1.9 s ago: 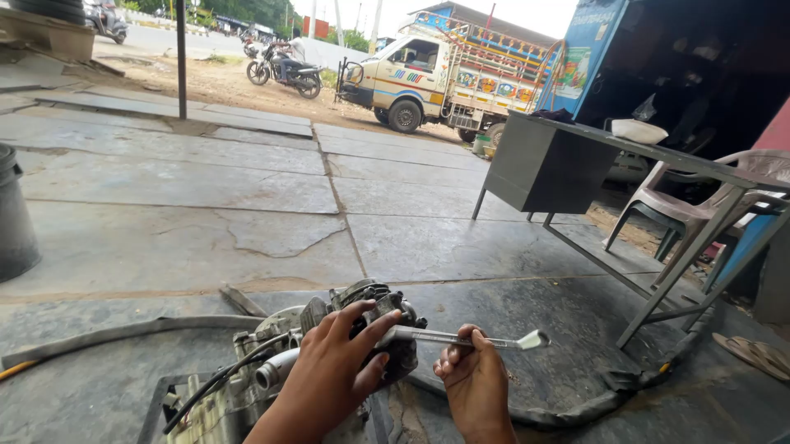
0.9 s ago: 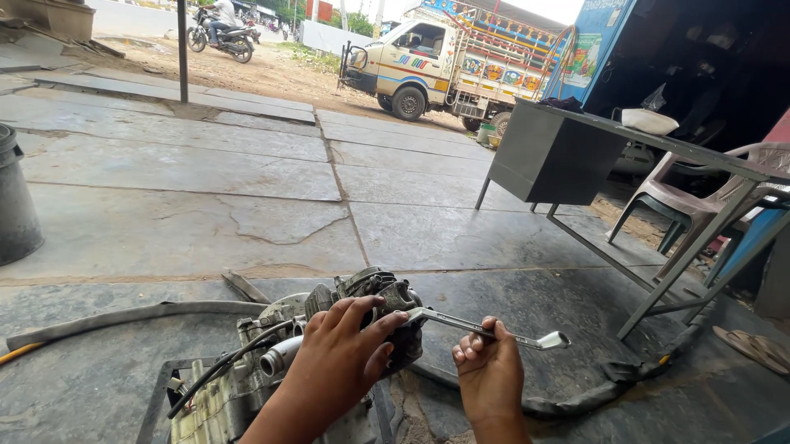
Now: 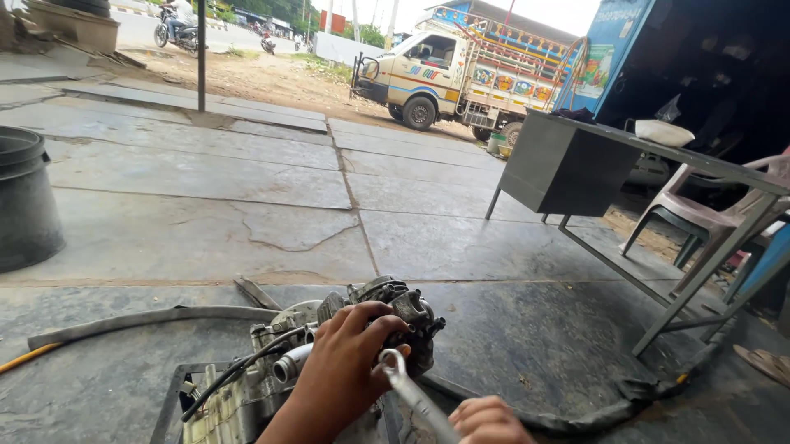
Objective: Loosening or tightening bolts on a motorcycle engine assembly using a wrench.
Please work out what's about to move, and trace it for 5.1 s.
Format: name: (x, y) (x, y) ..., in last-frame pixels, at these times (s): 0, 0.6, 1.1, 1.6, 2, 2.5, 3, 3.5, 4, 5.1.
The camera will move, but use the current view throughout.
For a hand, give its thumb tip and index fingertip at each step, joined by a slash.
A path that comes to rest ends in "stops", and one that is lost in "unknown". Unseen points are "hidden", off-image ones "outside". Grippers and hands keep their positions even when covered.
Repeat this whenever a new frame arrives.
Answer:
long offset ring spanner: (442, 427) (527, 386) (523, 389) (524, 390) (496, 380) (494, 380) (505, 375) (496, 380) (494, 382) (487, 355)
left hand: (407, 354)/(400, 326) (411, 343)/(404, 326) (416, 343)/(413, 329) (405, 342)/(404, 325) (406, 340)/(396, 325) (412, 340)/(396, 323) (416, 340)/(394, 322) (410, 338)/(395, 328) (409, 337)/(389, 309) (380, 321)/(385, 304)
right hand: (471, 443)/(472, 434) (540, 356)/(516, 368) (532, 357)/(508, 367) (535, 356)/(510, 368) (506, 349)/(480, 348) (506, 349)/(483, 355) (516, 348)/(498, 351) (509, 352)/(490, 352) (503, 355)/(484, 353) (495, 329)/(478, 344)

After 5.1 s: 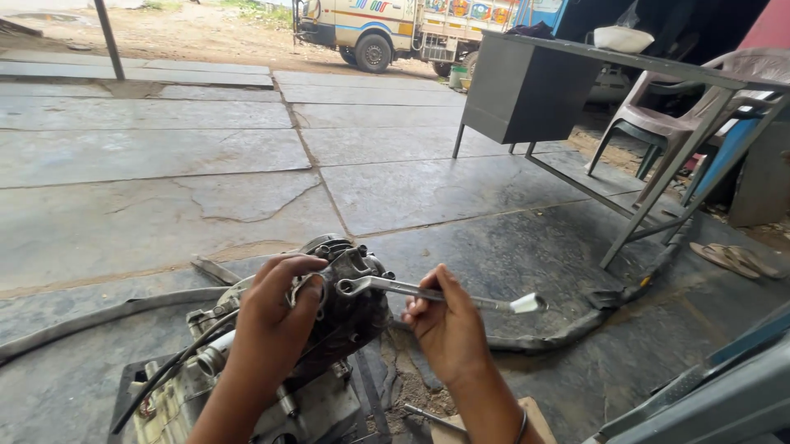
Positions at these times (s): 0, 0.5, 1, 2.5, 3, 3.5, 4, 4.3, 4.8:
long offset ring spanner: (441, 296) (445, 298) (314, 366) hidden (467, 274) (428, 288) (444, 279) (349, 341) (401, 319)
left hand: (317, 283)/(320, 264) (322, 306)/(347, 286) (330, 310)/(351, 283) (325, 293)/(314, 274) (332, 310)/(316, 267) (338, 318)/(346, 272) (338, 319)/(349, 279) (345, 306)/(347, 269) (333, 316)/(337, 275)
right hand: (446, 269)/(431, 286) (445, 270)/(431, 287) (300, 374)/(302, 352) unknown

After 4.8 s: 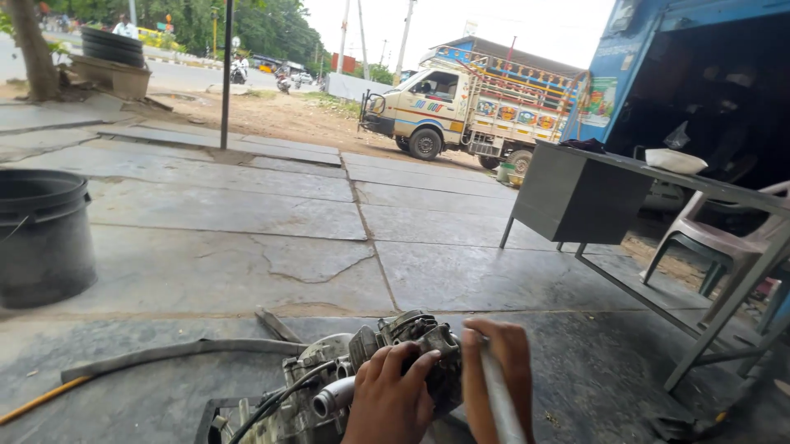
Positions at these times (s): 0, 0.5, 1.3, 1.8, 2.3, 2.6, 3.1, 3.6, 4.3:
long offset ring spanner: (502, 407) (527, 395) outside (551, 410) (524, 404) (518, 429) outside (538, 392) outside
left hand: (422, 392)/(432, 352) (427, 392)/(435, 354) (422, 403)/(435, 361) (430, 399)/(432, 360) (424, 400)/(431, 352) (420, 400)/(435, 357) (432, 410)/(424, 350) stops
right hand: (467, 335)/(469, 329) (497, 363)/(482, 357) (429, 405)/(436, 397) (524, 365)/(501, 369) (489, 367)/(477, 373) (479, 377)/(464, 375) (545, 381)/(491, 382) (511, 354)/(486, 360) (462, 403)/(447, 408)

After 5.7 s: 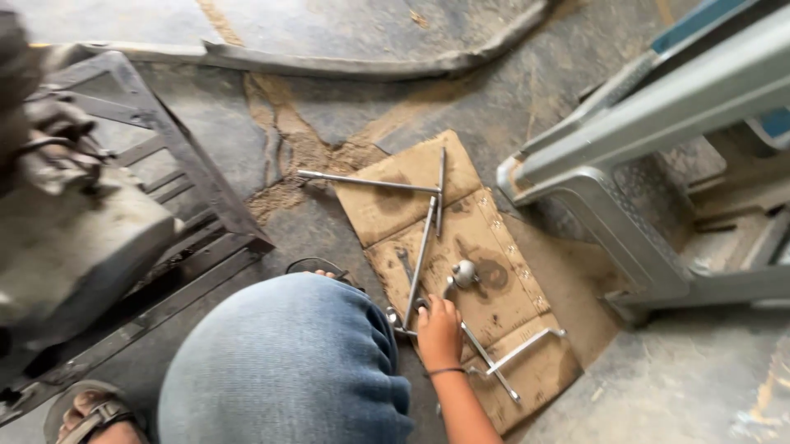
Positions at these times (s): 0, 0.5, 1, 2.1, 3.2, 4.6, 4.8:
short open-end wrench: (410, 274) hidden hidden hidden (129, 83) (78, 81) outside
right hand: (422, 310)/(432, 296) (427, 319)/(435, 311) (522, 185)/(515, 182) outside (79, 86)/(78, 75) outside/(25, 138) outside

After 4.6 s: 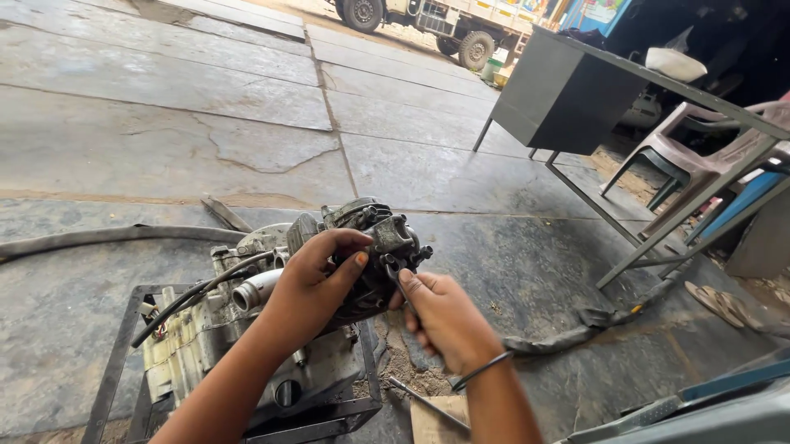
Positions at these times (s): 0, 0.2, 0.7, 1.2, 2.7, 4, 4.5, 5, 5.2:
short open-end wrench: (407, 292) (364, 336) (395, 279) (352, 307) (420, 306) (404, 284) (412, 311) (414, 292) (416, 288)
left hand: (363, 261)/(365, 240) (343, 248)/(354, 223) (322, 240)/(331, 215) (323, 246)/(330, 218) (327, 253)/(334, 224) stops
right hand: (403, 273)/(398, 309) (387, 289)/(366, 303) (398, 270)/(398, 274) (376, 269)/(377, 267) (405, 276)/(403, 282) (398, 267)/(399, 280) (407, 278)/(398, 272) (407, 273)/(397, 273) (411, 278)/(404, 274)

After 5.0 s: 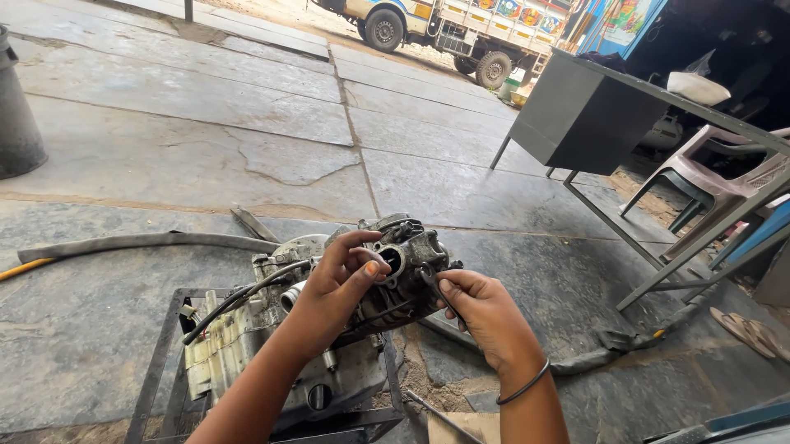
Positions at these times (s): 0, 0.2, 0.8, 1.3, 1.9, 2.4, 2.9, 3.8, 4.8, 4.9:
short open-end wrench: (448, 302) (450, 298) (387, 315) (372, 251) (439, 245) (449, 345) (481, 293) (471, 301) (460, 321) (462, 324)
left hand: (373, 266)/(378, 238) (372, 266)/(376, 239) (370, 268)/(373, 239) (358, 233)/(352, 246) (440, 248)/(440, 260) (425, 336)/(432, 301) (395, 283)/(392, 258) (396, 289)/(391, 259) (391, 294)/(386, 265) (390, 295)/(386, 266)
right hand: (442, 283)/(431, 283) (446, 288)/(438, 285) (411, 283)/(408, 291) (400, 263)/(389, 274) (543, 265)/(530, 253) (437, 327)/(445, 305) (513, 289)/(499, 286) (485, 297)/(481, 315) (473, 334)/(459, 341) (474, 337)/(459, 343)

